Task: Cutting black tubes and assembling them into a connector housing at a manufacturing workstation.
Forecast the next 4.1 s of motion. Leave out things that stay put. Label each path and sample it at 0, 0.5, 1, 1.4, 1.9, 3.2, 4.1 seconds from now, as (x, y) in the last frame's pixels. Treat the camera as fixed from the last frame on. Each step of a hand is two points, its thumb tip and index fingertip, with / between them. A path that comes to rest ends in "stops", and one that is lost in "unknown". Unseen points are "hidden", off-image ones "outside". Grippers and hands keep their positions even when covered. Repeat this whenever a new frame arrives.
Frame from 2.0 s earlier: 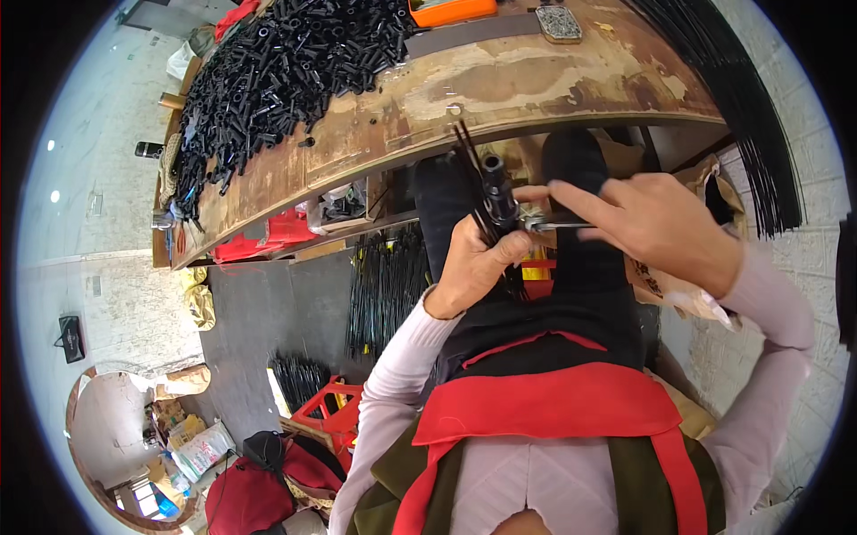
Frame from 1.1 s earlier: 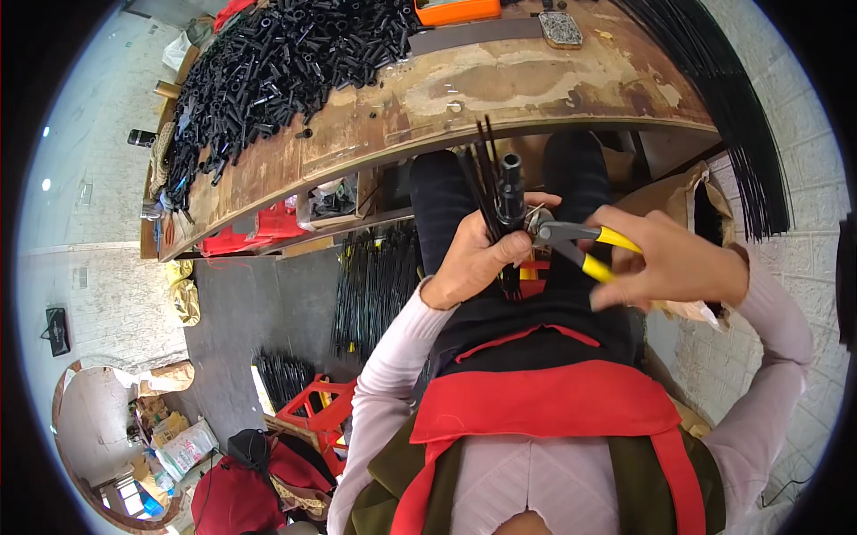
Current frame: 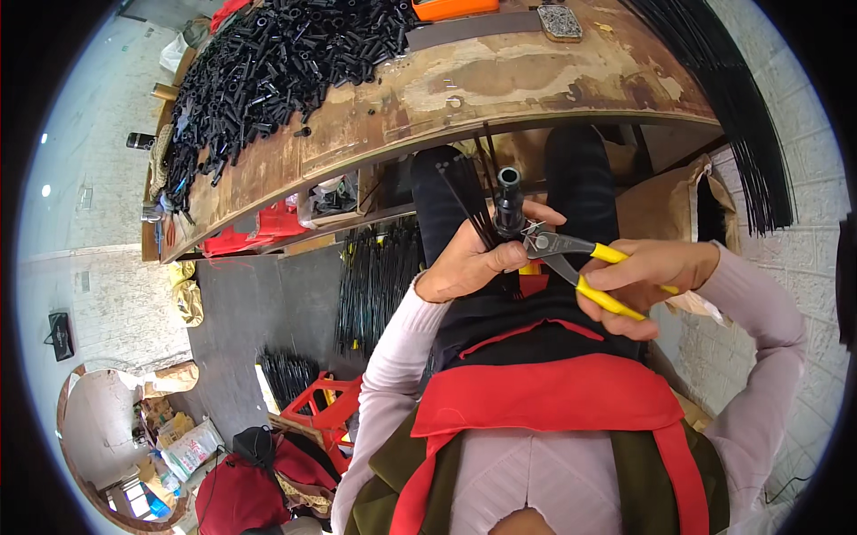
yellow-handled end-cutting pliers: (587, 265) (578, 251) (581, 250) (556, 282) (584, 246) (576, 206) (584, 223)
bundle of black rods wired to a tubular hub: (497, 219) (493, 214) (494, 212) (476, 219) (493, 217) (491, 200) (495, 203)
left hand: (529, 252)/(550, 223) (513, 238)/(537, 211) (520, 242)/(543, 200) (498, 250)/(537, 218) (520, 242)/(532, 232) (525, 210)/(529, 209) (528, 227)/(524, 212)
right hand: (587, 287)/(601, 323) (572, 264)/(577, 286) (571, 259)/(595, 296) (556, 270)/(573, 331) (576, 261)/(604, 269) (596, 210)/(562, 165) (590, 260)/(581, 211)

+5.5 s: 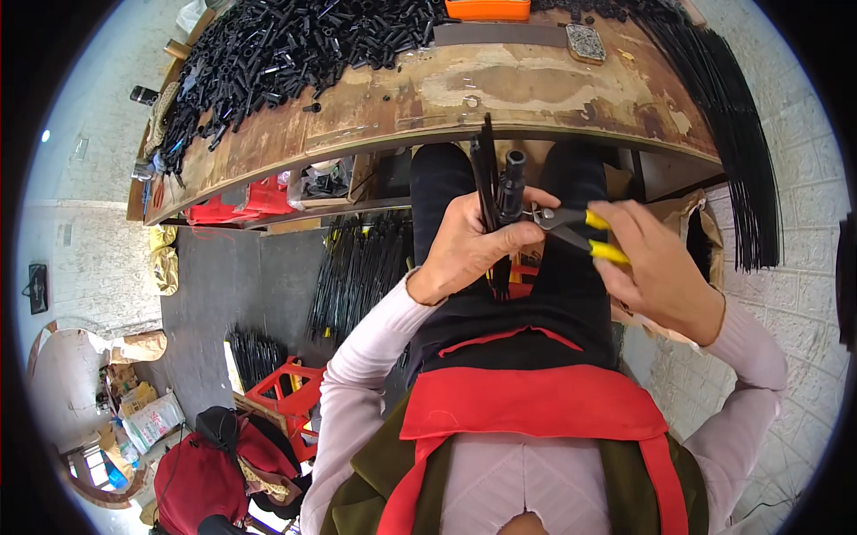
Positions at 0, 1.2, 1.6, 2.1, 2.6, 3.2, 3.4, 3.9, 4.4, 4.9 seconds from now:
yellow-handled end-cutting pliers: (589, 233) (582, 239) (596, 68) (585, 32) (604, 14) (597, 160) (617, 199) (619, 220) (601, 219) (582, 244)
bundle of black rods wired to a tubular hub: (499, 209) (505, 202) (495, 158) (499, 154) (492, 175) (479, 209) (508, 217) (522, 213) (513, 207) (501, 204)
left hand: (548, 241)/(551, 212) (541, 229)/(536, 212) (518, 155)/(525, 146) (521, 158)/(531, 149) unknown
right hand: (606, 275)/(601, 232) (566, 256)/(572, 280) (609, 91)/(601, 77) (592, 50)/(593, 46) (587, 27)/(590, 32) (555, 188)/(553, 180) (555, 221)/(559, 207) (561, 228)/(565, 217) (552, 220)/(552, 196) (579, 261)/(578, 255)

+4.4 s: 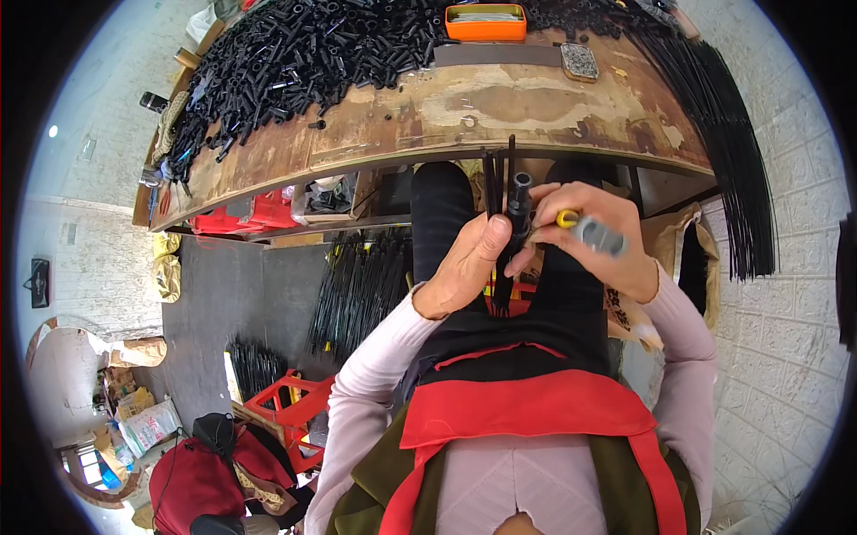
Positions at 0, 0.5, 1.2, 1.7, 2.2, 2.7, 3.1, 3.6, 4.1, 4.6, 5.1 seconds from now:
yellow-handled end-cutting pliers: (585, 229) (573, 256) (569, 255) (550, 179) (592, 126) stops
bundle of black rods wired to a tubular hub: (506, 221) (495, 218) (489, 223) (479, 180) (430, 188) (617, 245) (529, 239) (513, 250) (515, 242) (526, 231) (518, 190)
left hand: (500, 214)/(549, 200) (482, 209)/(530, 223) (481, 207)/(534, 224) (461, 152)/(497, 165) (281, 167)/(321, 141) (511, 239)/(532, 255) (530, 214)/(535, 185) (527, 234)/(521, 224) (519, 225)/(528, 221) (533, 222)/(537, 209) (533, 190)/(521, 181)
right hand: (544, 233)/(543, 210) (571, 273)/(571, 268) (571, 271)/(571, 271) (556, 198)/(563, 174) (553, 313)/(527, 272) (678, 287)/(707, 239) (544, 222)/(539, 187) (530, 250)/(543, 227) (539, 241)/(551, 215) (554, 211)/(577, 191) (588, 36)/(595, 40)

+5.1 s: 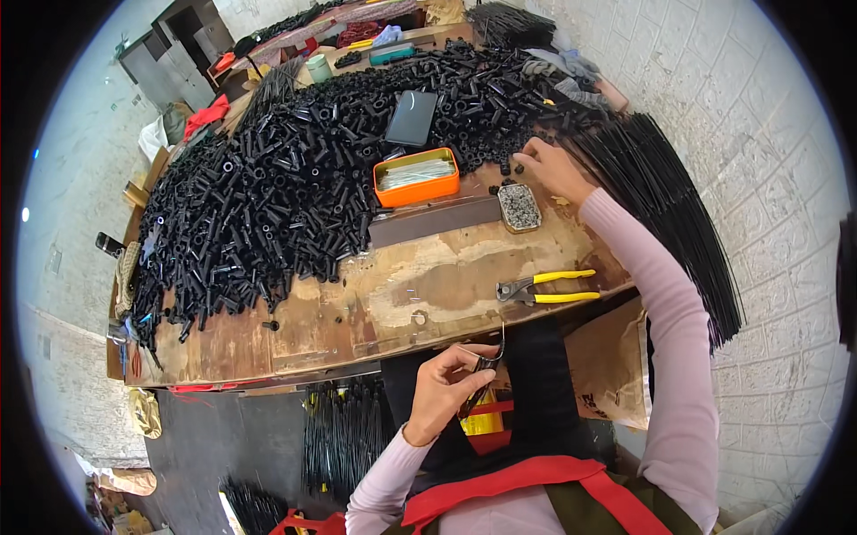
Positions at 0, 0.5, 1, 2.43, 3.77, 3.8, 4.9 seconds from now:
bundle of black rods wired to a tubular hub: (478, 381) (490, 404) (512, 451) (514, 455) (468, 398) (462, 394) (429, 391)
small round black plastic cap: (518, 169) (530, 221) (537, 396) (528, 414) (433, 364) (434, 360) (403, 349)
left hand: (492, 377)/(479, 372) (504, 392)/(494, 382) (533, 435)/(545, 403) (530, 433)/(527, 410) (454, 384)/(423, 349) (454, 383)/(421, 345) (419, 363)/(404, 328)
right hand: (520, 158)/(528, 158) (535, 213)/(523, 209) (556, 399)/(543, 388) (549, 429)/(552, 415) (468, 385)/(456, 362) (464, 387)/(453, 368) (422, 382)/(424, 375)

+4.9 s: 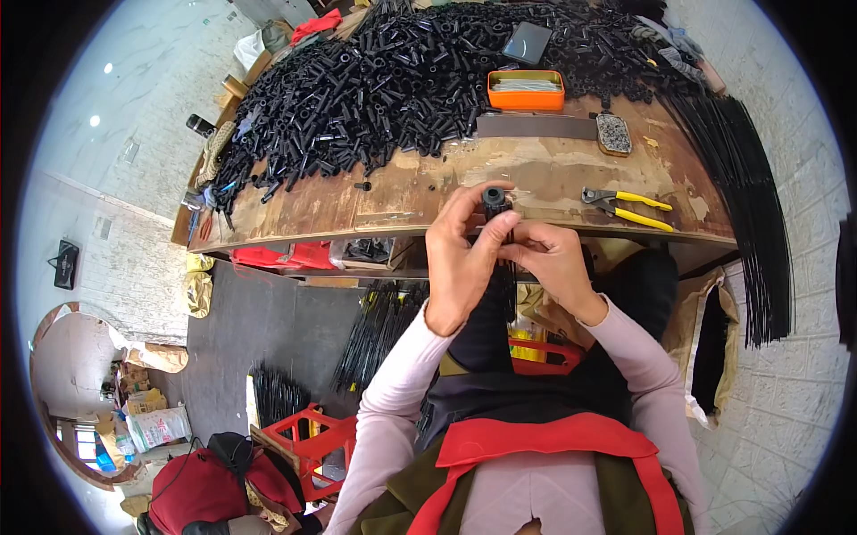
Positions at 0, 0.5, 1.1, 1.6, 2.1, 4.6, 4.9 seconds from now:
yellow-handled end-cutting pliers: (623, 206) (623, 206) (615, 201) (619, 255) (596, 331) (593, 338) (596, 347)
bundle of black rods wired to a tubular hub: (505, 254) (522, 276) (550, 265) (542, 289) (537, 348) (524, 340) (527, 345)
small round black plastic cap: (494, 199) (504, 212) (544, 223) (536, 246) (536, 316) (523, 303) (529, 311)
left hand: (507, 213)/(500, 182) (518, 225)/(523, 201) (559, 237)/(564, 228) (564, 257)/(567, 239) (564, 336)/(577, 292) (550, 325)/(546, 302) (557, 333)/(548, 312)
right hand: (500, 249)/(502, 245) (517, 270)/(520, 272) (623, 221)/(626, 191) (609, 279)/(598, 263) (615, 313)/(594, 270) (588, 345)/(584, 316) (599, 355)/(609, 343)

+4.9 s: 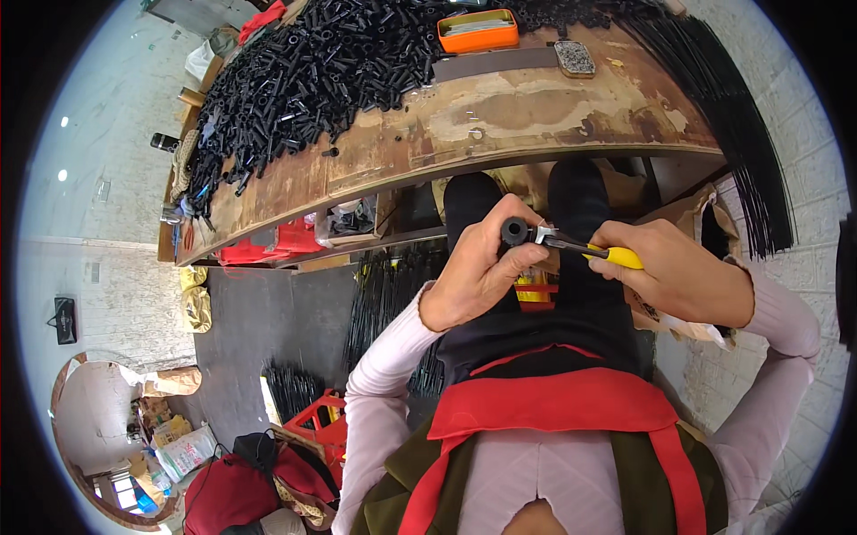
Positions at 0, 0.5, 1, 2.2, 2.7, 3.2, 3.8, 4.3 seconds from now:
yellow-handled end-cutting pliers: (592, 250) (588, 148) (576, 59) (637, 165) (628, 175) (612, 182) (593, 154) (593, 231)
bundle of black rods wired to a tubular hub: (518, 267) (482, 212) (519, 195) (535, 255) (547, 248) (540, 254) (526, 251) (523, 250)
small round black plastic cap: (514, 231) (465, 174) (517, 172) (537, 203) (541, 196) (542, 199) (530, 195) (530, 199)
left hand: (548, 249)/(535, 230) (493, 180)/(501, 160) (532, 177)/(537, 173) (538, 210)/(563, 185) (535, 197)/(568, 177) (537, 199)/(567, 173) (520, 191)/(553, 162) (520, 195)/(554, 213)
right hand: (600, 269)/(608, 256) (597, 155)/(595, 137) (589, 65)/(587, 60) (586, 200)/(585, 186) (581, 201)/(580, 191) (572, 204)/(565, 200) (559, 195)/(563, 187) (596, 249)/(582, 235)

